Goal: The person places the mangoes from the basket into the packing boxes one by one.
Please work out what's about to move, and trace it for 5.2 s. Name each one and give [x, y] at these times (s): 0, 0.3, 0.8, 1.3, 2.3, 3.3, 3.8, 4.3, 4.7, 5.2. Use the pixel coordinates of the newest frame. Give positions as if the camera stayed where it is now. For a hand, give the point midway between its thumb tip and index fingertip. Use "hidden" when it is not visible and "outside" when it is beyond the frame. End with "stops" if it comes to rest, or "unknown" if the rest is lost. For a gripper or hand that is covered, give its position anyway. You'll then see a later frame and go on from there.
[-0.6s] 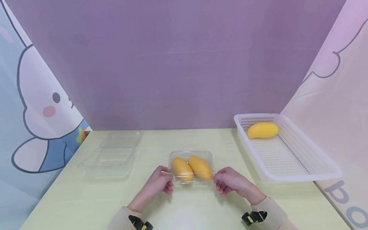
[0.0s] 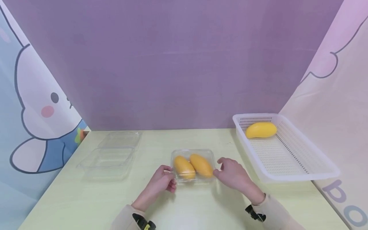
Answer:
clear plastic box with two small mangoes: [193, 166] [194, 166] [196, 165] [199, 163] [205, 152] [209, 145] stops
clear plastic clamshell box: [112, 156] [112, 156] [112, 156] [112, 156] [112, 156] [112, 156] [112, 156] [114, 157] [116, 158] [119, 157]
left hand: [173, 173] [175, 174] [177, 173] [174, 176] [135, 149] [98, 146] [85, 153] unknown
right hand: [214, 168] [201, 166] [193, 168] [196, 166] [203, 154] [206, 146] [206, 144] [208, 144] [212, 136] [222, 129]

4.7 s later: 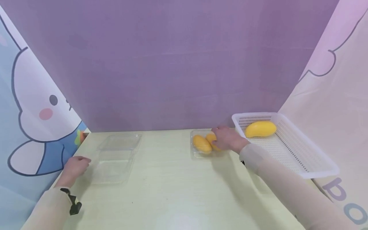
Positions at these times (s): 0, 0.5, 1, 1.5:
clear plastic clamshell box: [116, 159] [119, 159] [123, 159] [131, 159]
left hand: [86, 160] [91, 161] [97, 163] [105, 163]
right hand: [212, 136] [221, 128] [235, 124] [244, 121]

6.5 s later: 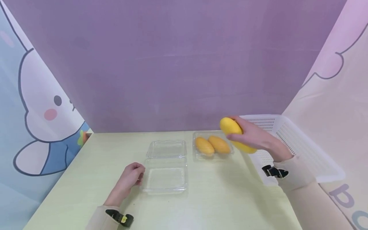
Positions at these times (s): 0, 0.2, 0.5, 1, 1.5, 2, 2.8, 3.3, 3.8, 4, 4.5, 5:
large yellow mango: hidden [232, 136] [222, 138] [208, 141] [193, 147] [177, 155] [166, 168] [162, 174] [162, 177] [162, 176] [164, 176] [165, 175]

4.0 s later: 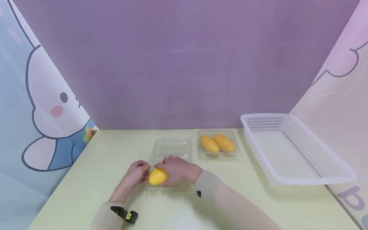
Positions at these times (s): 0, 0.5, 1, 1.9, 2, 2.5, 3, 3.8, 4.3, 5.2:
right hand: [157, 177] [159, 173] [171, 155] [188, 158] [189, 158] [189, 157] [188, 154] [190, 147] [190, 142] [192, 138]

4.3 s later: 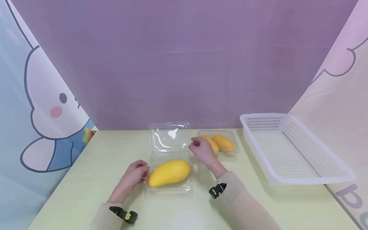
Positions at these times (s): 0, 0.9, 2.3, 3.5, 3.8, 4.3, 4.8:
clear plastic clamshell box: [170, 160] [170, 163] [169, 172] [170, 173] stops
right hand: [189, 143] [192, 138] [192, 159] [191, 166] [191, 166] [192, 170] [193, 183]

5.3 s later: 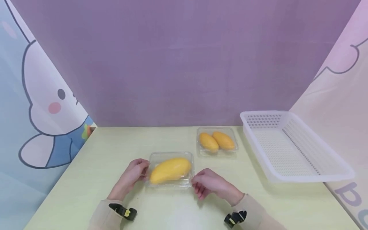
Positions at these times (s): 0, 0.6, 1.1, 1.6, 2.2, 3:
clear plastic clamshell box: [170, 170] [170, 168] [171, 164] [171, 160] [171, 155] [171, 149]
large yellow mango: [170, 170] [170, 168] [171, 163] [171, 160] [171, 156] [171, 149]
left hand: [148, 164] [148, 162] [147, 160] [148, 166] [149, 163] [148, 155]
right hand: [190, 186] [190, 184] [190, 179] [190, 174] [190, 169] [187, 160]

